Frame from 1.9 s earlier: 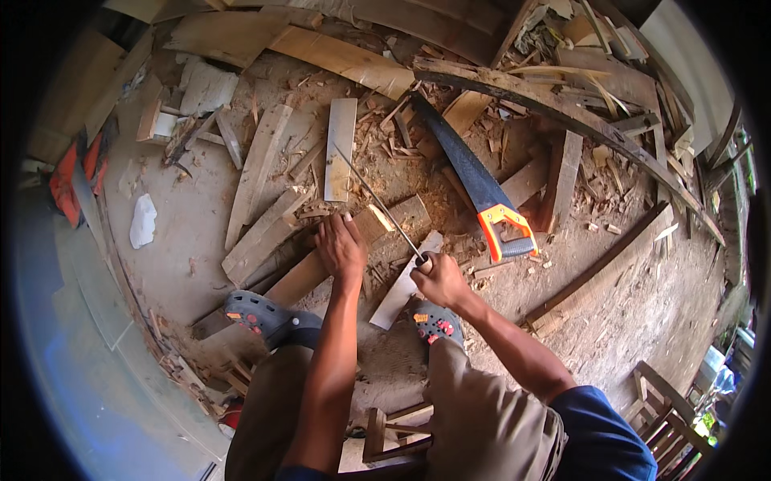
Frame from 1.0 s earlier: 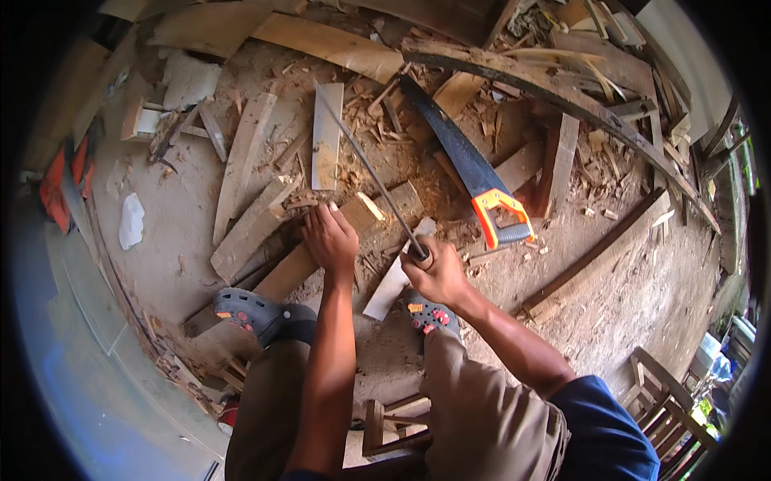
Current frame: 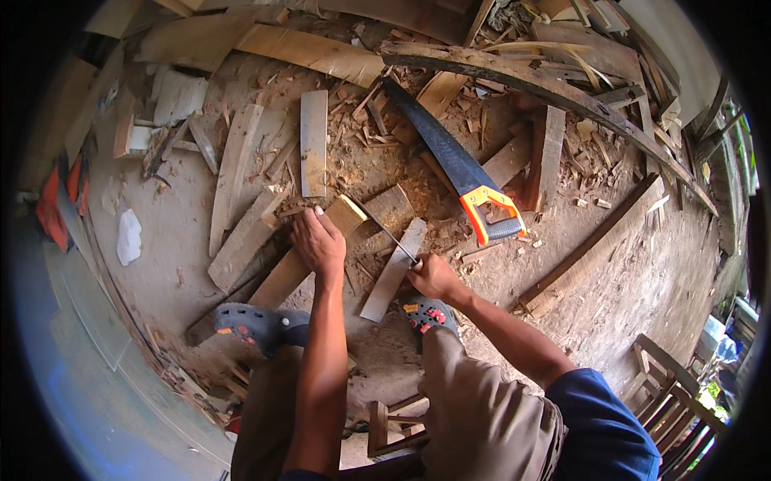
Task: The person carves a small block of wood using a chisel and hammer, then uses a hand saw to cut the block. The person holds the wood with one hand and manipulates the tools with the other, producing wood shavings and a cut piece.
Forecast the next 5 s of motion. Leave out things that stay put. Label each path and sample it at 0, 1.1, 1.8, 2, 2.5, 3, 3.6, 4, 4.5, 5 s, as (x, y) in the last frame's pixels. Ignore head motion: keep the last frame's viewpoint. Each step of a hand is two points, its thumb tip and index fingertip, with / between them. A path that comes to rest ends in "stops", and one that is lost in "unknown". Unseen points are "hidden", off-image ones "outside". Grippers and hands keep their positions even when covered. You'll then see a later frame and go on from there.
long machete: (382, 226) (362, 181) (381, 207) (369, 174) (420, 179) (370, 240) (385, 210) (384, 214) (360, 217) (371, 219)
thick wooden block: (305, 255) (307, 253) (303, 250) (301, 247) (297, 251) (348, 311) (344, 309) (337, 280) stops
left hand: (324, 207)/(316, 214) (359, 218)/(331, 195) (367, 211)/(334, 186) (358, 200)/(329, 181) (355, 205)/(328, 185) (354, 230)/(347, 251) (363, 234)/(339, 241) (368, 243)/(329, 229) (377, 245)/(339, 231) (376, 242)/(338, 226)
right hand: (408, 272)/(416, 272) (392, 251)/(403, 238) (404, 260)/(416, 255) (394, 250)/(406, 241) (434, 255)/(444, 244) (422, 276)/(422, 256) (429, 263)/(434, 248) (419, 262)/(426, 248) (410, 263)/(418, 253) (417, 257)/(423, 246)

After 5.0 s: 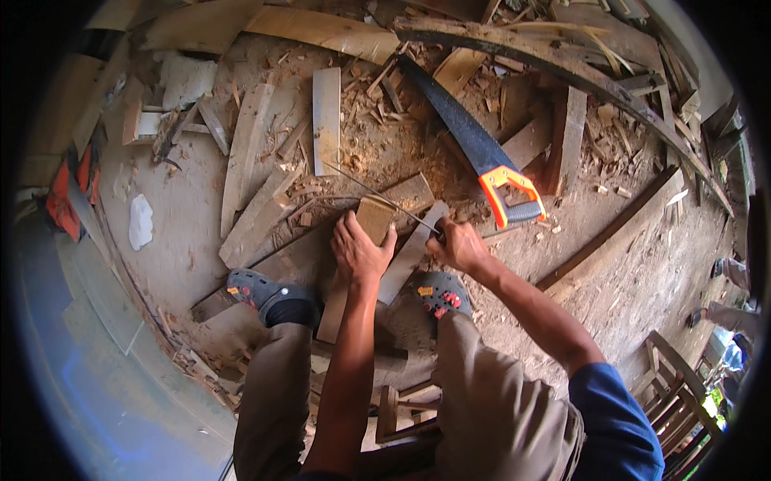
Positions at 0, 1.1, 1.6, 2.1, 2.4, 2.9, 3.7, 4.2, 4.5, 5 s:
long machete: (385, 200) (398, 199) (387, 191) (368, 172) (381, 180) (397, 194) (398, 199) (397, 202) (415, 178) (415, 191)
left hand: (391, 224)/(351, 207) (392, 222)/(351, 207) (389, 226)/(351, 210) (388, 228)/(349, 214) (386, 224)/(347, 209) (389, 224)/(351, 209) (390, 221)/(352, 206) (386, 216)/(346, 204) (386, 221)/(347, 212) (398, 238)/(361, 222)
right hand: (432, 240)/(439, 229) (434, 235)/(443, 228) (436, 236)/(443, 230) (422, 232)/(427, 223) (429, 231)/(436, 223) (432, 240)/(441, 234) (439, 242)/(449, 233) (439, 241)/(451, 234) (442, 238)/(451, 245) (443, 250)/(452, 250)

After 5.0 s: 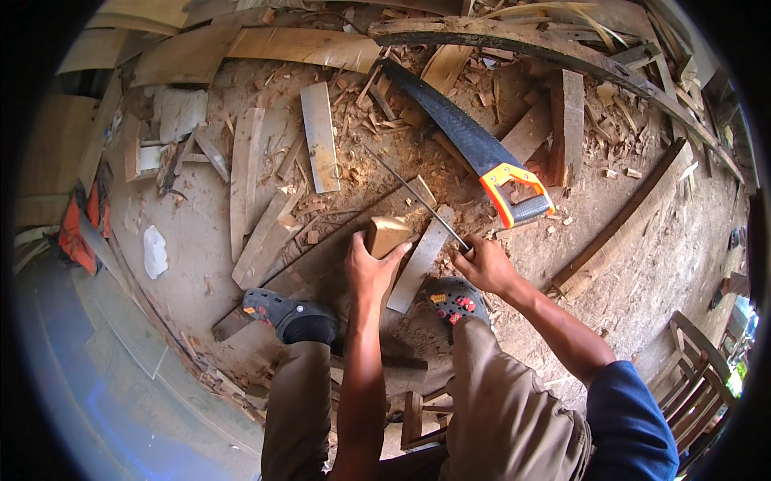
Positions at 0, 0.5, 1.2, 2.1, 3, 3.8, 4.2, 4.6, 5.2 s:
long machete: (418, 197) (395, 212) (400, 215) (355, 222) (385, 210) (392, 211) (380, 208) (341, 203) (381, 214)
thick wooden block: (375, 269) (373, 277) (370, 284) stops
right hand: (452, 255)/(462, 254) (444, 250)/(462, 247) (447, 242)/(457, 236) (428, 250)/(434, 240) (442, 238)/(450, 228) (440, 235)/(452, 229) (431, 239)/(442, 236) (417, 243)/(428, 237) (435, 242)/(446, 238)

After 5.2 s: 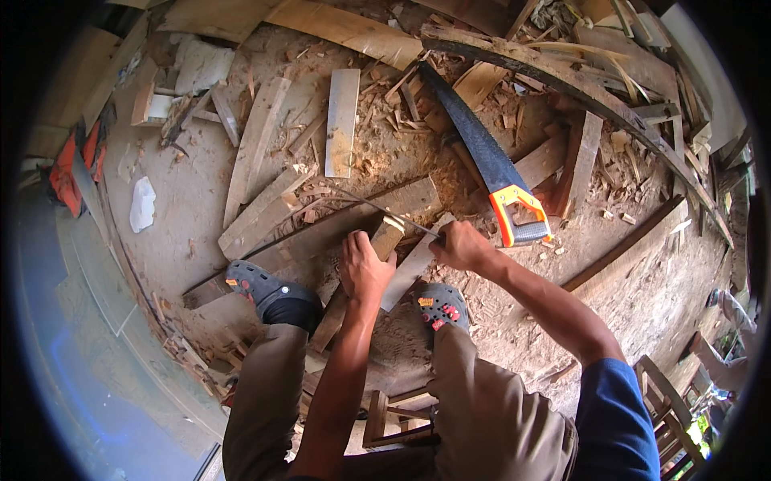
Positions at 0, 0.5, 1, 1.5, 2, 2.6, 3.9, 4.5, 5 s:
long machete: (385, 210) (383, 201) (363, 189) (393, 206) (377, 195) (388, 204) (390, 209) (380, 201) (393, 208)
right hand: (433, 248)/(443, 245) (434, 243)/(445, 243) (429, 246)/(435, 242) (444, 241)/(459, 242) (424, 237)/(435, 232) (439, 233)/(453, 232) (429, 241)/(438, 237) (426, 236)/(435, 230) (427, 243)/(437, 243)

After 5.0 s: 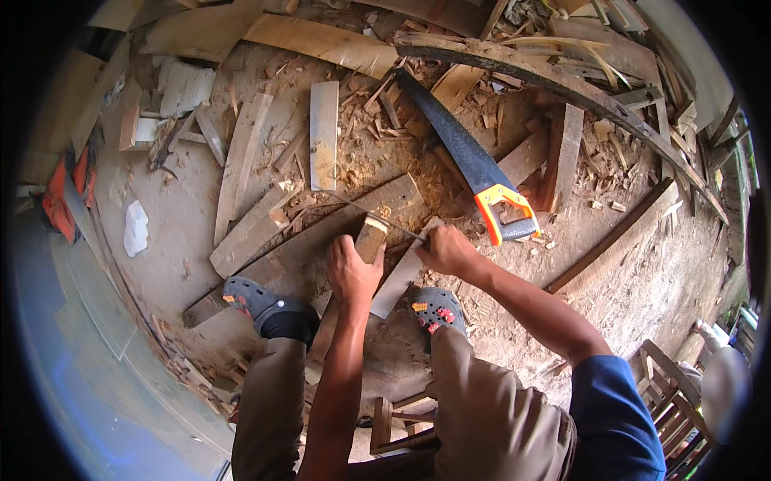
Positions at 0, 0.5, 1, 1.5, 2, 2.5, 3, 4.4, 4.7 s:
long machete: (378, 216) (409, 198) (403, 209) (366, 205) (381, 203) (364, 175) (364, 192) (350, 188) (366, 199)
thick wooden block: (349, 284) (344, 282) (342, 269) stops
left hand: (378, 249)/(351, 245) (356, 247)/(341, 230) (372, 247)/(329, 215) (376, 239)/(336, 212) (374, 236)/(335, 211) stops
right hand: (414, 249)/(425, 247) (431, 254)/(444, 262) (426, 265)/(441, 272) (405, 249)/(412, 243) (420, 252)/(427, 252) (414, 242)/(424, 243) (415, 252)/(424, 253) (409, 250)/(414, 243) (412, 248)/(419, 247)

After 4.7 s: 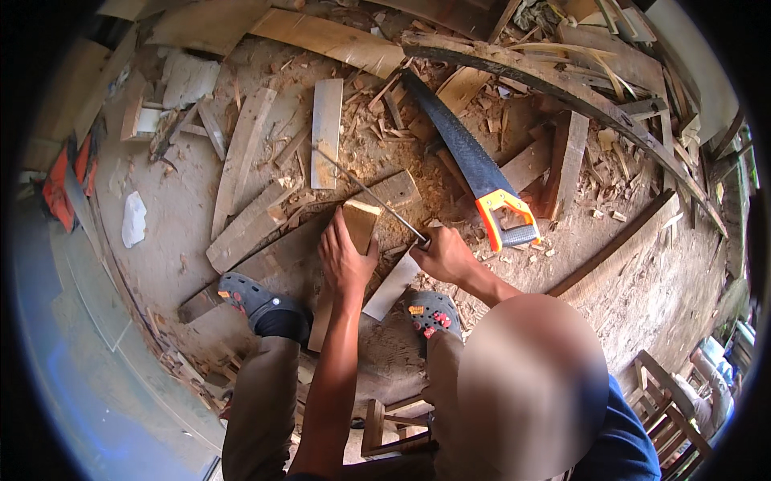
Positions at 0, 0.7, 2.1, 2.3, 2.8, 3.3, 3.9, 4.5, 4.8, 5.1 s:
long machete: (372, 196) (423, 185) hidden hidden (436, 190) (339, 238) (319, 246) (325, 226) (368, 171) (320, 211)
thick wooden block: (342, 268) (341, 270) hidden hidden (289, 294) (337, 277) (331, 275) stops
left hand: (373, 235)/(337, 207) (362, 258)/(342, 221) outside unknown
right hand: (416, 249)/(423, 249) (451, 258)/(461, 254) unknown

